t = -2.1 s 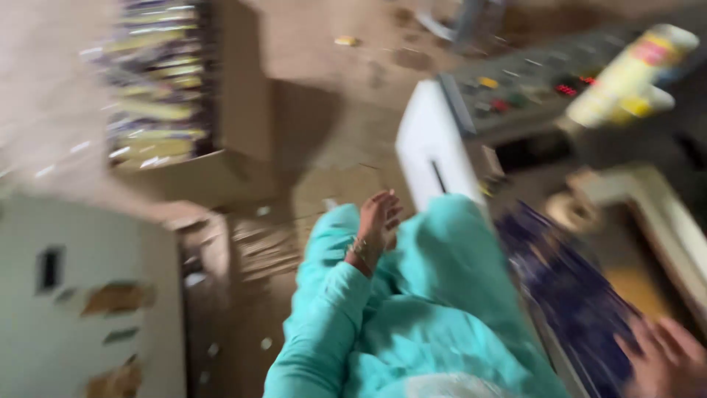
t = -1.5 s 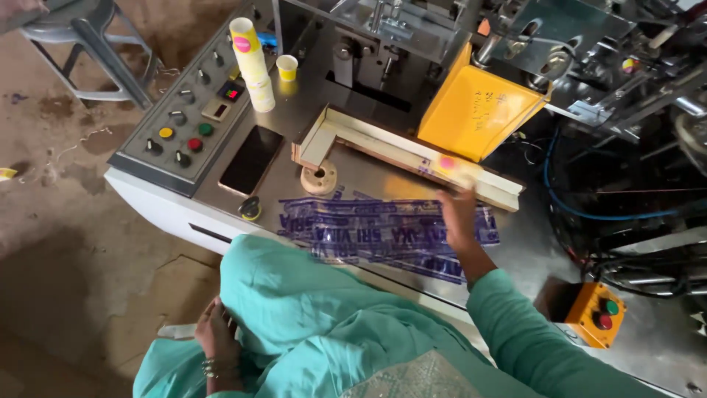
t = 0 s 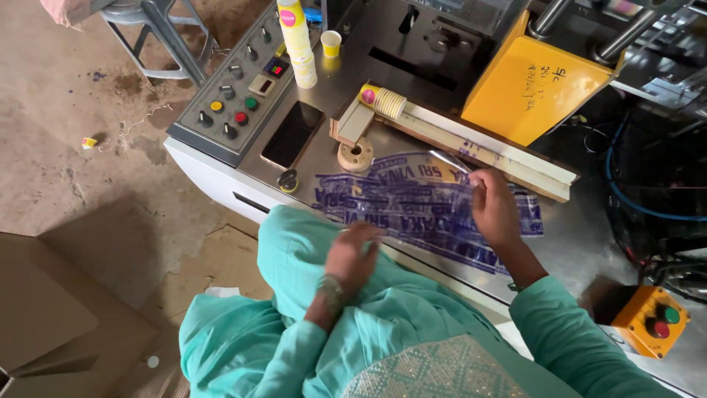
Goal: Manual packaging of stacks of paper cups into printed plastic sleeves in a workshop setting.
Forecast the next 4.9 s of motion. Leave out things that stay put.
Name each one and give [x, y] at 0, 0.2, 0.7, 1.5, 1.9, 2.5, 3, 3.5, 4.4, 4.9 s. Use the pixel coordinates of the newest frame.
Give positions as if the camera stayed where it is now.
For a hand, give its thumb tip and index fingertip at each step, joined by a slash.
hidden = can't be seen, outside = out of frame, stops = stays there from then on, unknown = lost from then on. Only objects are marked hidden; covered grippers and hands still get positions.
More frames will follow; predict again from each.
clear plastic sleeve with purple print: [418, 190] [398, 192] [504, 207] [463, 216] [424, 231] [430, 228] [433, 231] [433, 233] [427, 235] [414, 228]
left hand: [377, 242]/[381, 231] [422, 246]/[432, 224] [394, 210]/[392, 204] [473, 249]/[457, 200] [451, 210]/[447, 194] [446, 226]/[443, 206] [441, 235]/[430, 229] [435, 229]/[425, 234] [433, 235]/[416, 236] [430, 234]/[406, 238]
right hand: [472, 183]/[475, 175] [454, 179]/[454, 174] [528, 190]/[522, 162] [517, 190]/[494, 180] [504, 193]/[471, 177] [475, 205]/[462, 190] [457, 211]/[453, 202] [454, 213]/[446, 205] [446, 218]/[439, 204] [430, 230]/[436, 218]

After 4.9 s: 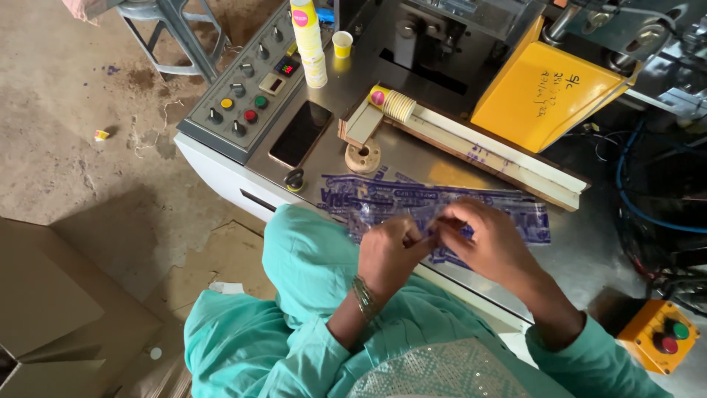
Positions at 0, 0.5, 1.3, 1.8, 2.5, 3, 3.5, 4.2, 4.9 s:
clear plastic sleeve with purple print: [420, 232] [407, 228] hidden hidden [394, 220] [389, 217] [383, 210] [393, 242] [404, 245]
long stack of yellow paper cups: hidden hidden outside outside [605, 133] [454, 106] stops
left hand: [436, 239]/[412, 242] [420, 236]/[429, 222] unknown
right hand: [437, 236]/[443, 223] [445, 233]/[444, 238] outside outside [556, 145]/[590, 149] [474, 162]/[483, 160] [456, 213]/[464, 197] [484, 255]/[498, 238] [487, 254]/[507, 236]

